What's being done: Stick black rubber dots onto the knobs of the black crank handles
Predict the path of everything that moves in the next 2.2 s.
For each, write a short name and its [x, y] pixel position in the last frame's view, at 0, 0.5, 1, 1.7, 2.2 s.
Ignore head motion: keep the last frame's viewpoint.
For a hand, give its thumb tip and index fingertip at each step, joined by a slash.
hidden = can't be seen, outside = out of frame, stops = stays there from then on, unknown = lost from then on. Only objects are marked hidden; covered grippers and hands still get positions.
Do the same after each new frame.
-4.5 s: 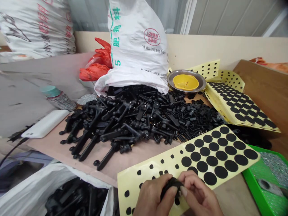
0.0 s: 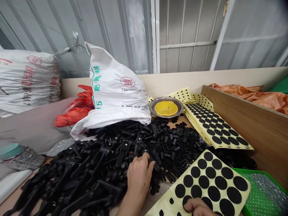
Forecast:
black crank handle: hidden [147, 151] outside outside outside
left hand: [150, 161]/[148, 161] [148, 151]/[147, 145] outside/[171, 199] outside outside

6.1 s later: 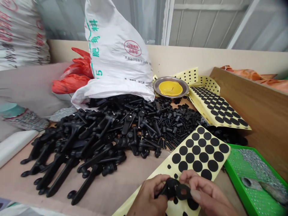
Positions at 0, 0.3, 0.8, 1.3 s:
left hand: [168, 199]/[174, 182] [167, 203]/[171, 179] [164, 205]/[169, 179] [167, 192]/[170, 181]

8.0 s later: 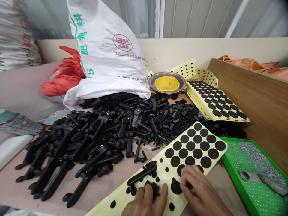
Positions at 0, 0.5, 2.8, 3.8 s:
black rubber dot: [177, 187] [175, 186] [161, 215] [156, 215]
right hand: [184, 181]/[185, 191] [182, 182]/[187, 193] [180, 194]/[184, 202] [174, 195]/[181, 205]

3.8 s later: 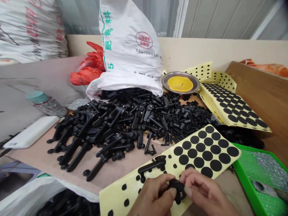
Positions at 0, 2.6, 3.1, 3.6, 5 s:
black crank handle: [152, 166] hidden hidden [172, 185] [172, 187]
black rubber dot: hidden [197, 181] [194, 183] [199, 192] [185, 186]
right hand: [184, 187]/[190, 198] [203, 180]/[200, 182] [202, 190]/[193, 188] [210, 189]/[209, 198] [191, 182]/[189, 186]

